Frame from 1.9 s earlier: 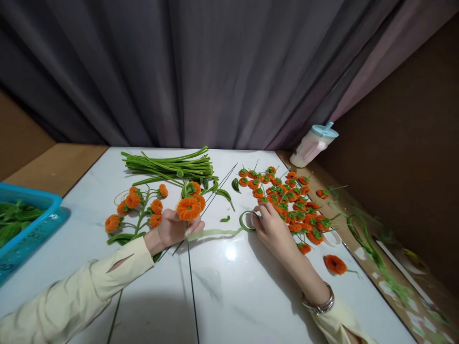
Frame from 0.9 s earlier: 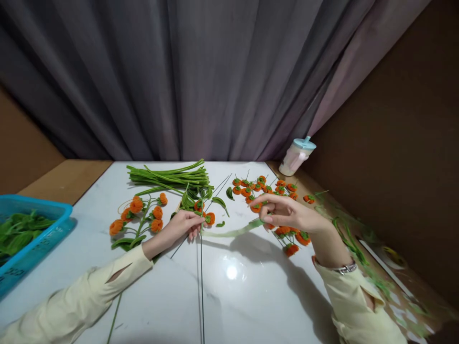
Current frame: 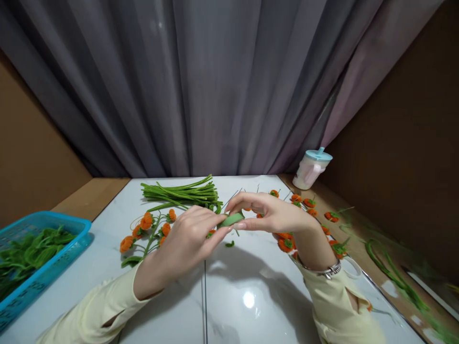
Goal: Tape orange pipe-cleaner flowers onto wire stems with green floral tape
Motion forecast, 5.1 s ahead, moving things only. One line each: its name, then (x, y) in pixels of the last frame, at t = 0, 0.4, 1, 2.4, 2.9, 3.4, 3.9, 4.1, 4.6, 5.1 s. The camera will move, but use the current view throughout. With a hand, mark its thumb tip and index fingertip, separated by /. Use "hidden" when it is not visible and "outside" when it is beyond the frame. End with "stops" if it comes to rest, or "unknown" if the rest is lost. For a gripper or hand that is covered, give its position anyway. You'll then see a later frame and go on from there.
green floral tape roll: (232, 220) (222, 219) (220, 209) (219, 220) (224, 220) (227, 223) (222, 218) (223, 220) (226, 222) (225, 230)
left hand: (231, 231)/(236, 226) (226, 221)/(221, 219) (222, 206)/(224, 225) (223, 230)/(221, 242) (224, 227)/(222, 238) (228, 230)/(224, 242) (226, 219)/(221, 233) (226, 222)/(221, 236) (223, 224)/(224, 235) (225, 231)/(227, 244)
right hand: (236, 227)/(227, 215) (229, 210)/(219, 214) (229, 203)/(219, 198) (224, 217)/(221, 225) unknown

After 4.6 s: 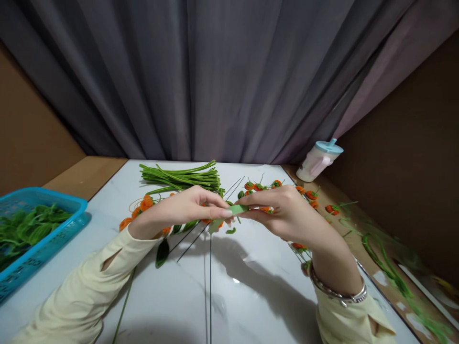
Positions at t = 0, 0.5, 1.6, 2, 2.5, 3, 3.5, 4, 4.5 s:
green floral tape roll: (236, 210) (234, 218) (227, 218) (212, 216) (200, 234) (206, 232) (202, 237) (202, 236) (203, 243)
left hand: (233, 213)/(233, 223) (234, 219)/(234, 233) (227, 230)/(223, 233) (210, 229)/(205, 231) (201, 244)/(196, 248) (209, 239)/(206, 246) (207, 231)/(202, 241) (206, 232)/(201, 240) (210, 234)/(207, 243)
right hand: (243, 210)/(238, 214) (237, 222)/(236, 222) (229, 224)/(232, 222) (227, 222)/(224, 218) (212, 244)/(207, 237) (229, 238)/(228, 238) (247, 213)/(235, 225) (241, 220)/(234, 225) (216, 237)/(211, 234)

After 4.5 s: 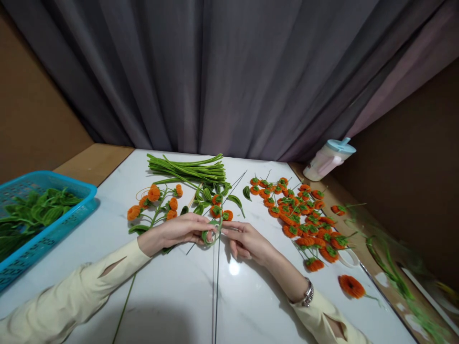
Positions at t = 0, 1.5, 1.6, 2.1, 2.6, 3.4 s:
green floral tape roll: (210, 234) (271, 234) (239, 235) (191, 252) (202, 254) (214, 250)
left hand: (217, 226)/(214, 234) (226, 249)/(220, 248) (223, 249)/(218, 249) (200, 232)/(197, 234) (191, 258)/(189, 260) (225, 246)/(212, 255)
right hand: (223, 229)/(216, 226) (280, 240)/(278, 241) (255, 240)/(256, 242) (198, 259)/(197, 265) (200, 262)/(198, 257) (225, 229)/(221, 230)

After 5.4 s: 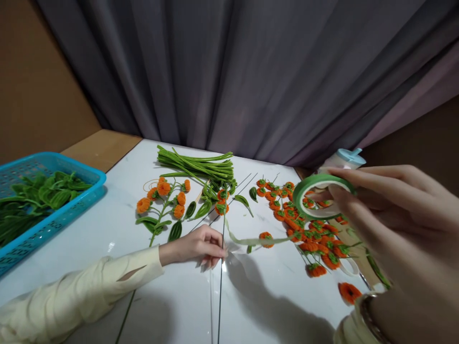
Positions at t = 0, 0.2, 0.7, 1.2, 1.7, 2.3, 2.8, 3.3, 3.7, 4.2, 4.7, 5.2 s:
green floral tape roll: (323, 196) (311, 198) (289, 209) (274, 216) (266, 211) (280, 228) (271, 232) (272, 236) (268, 238) (276, 238) (278, 239) (271, 227)
wire stem with orange flowers and leaves: (224, 228) (221, 227) (235, 203) stops
left hand: (229, 253)/(221, 260) (231, 234)/(217, 260) (289, 241)/(275, 240) (282, 240)/(273, 215) (273, 222)/(265, 223) (283, 238)/(272, 250) (281, 254)/(275, 245) (276, 253)/(277, 251) (278, 257)/(278, 254) (277, 255)/(279, 254) (277, 259)/(278, 258) (276, 245)/(269, 251)
right hand: (339, 194)/(328, 172) (322, 193)/(318, 180) (297, 199)/(291, 200) (276, 205)/(275, 209) (270, 200)/(265, 205) (287, 224)/(282, 227) (284, 230)/(281, 237) (286, 235)/(283, 241) (278, 243)/(277, 246) (297, 239)/(285, 239) (298, 237)/(284, 238) (287, 230)/(271, 224)

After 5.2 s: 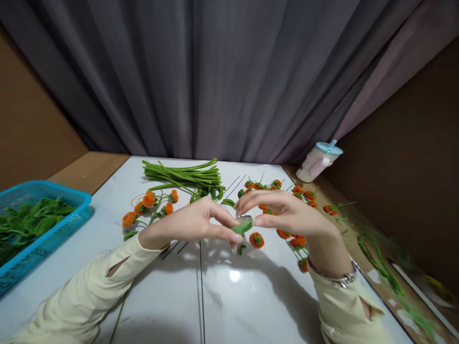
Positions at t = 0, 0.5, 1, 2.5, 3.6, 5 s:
green floral tape roll: (242, 225) (239, 227) (246, 226) (243, 226) (230, 204) (230, 211)
left hand: (244, 241)/(242, 248) (242, 237)/(238, 247) (241, 232)/(242, 247) (236, 232)/(242, 246) (235, 205)/(225, 224) (230, 220)/(222, 233)
right hand: (252, 225)/(241, 221) (250, 223)/(234, 232) (253, 229)/(245, 228) (256, 223)/(242, 223) (236, 204)/(227, 190) (236, 211)/(229, 217)

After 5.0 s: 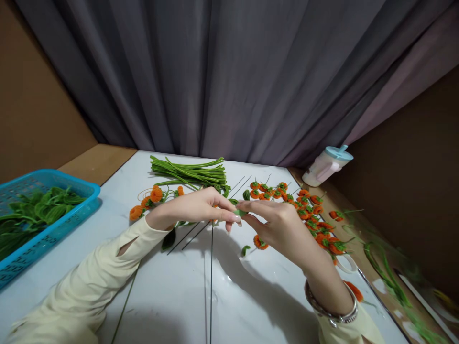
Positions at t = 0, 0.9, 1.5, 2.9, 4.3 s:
green floral tape roll: (240, 211) (239, 213) (231, 206) (238, 215) (243, 215)
wire stem with orange flowers and leaves: (213, 230) (213, 230) (213, 230) (213, 230) (225, 228)
left hand: (240, 220)/(231, 232) (235, 218)/(234, 230) (235, 215)/(230, 230) (237, 217)/(236, 236) (239, 250)/(234, 263)
right hand: (246, 211)/(239, 217) (242, 215)/(237, 215) (238, 212)/(233, 217) (245, 215)/(239, 217) (259, 213)/(252, 199)

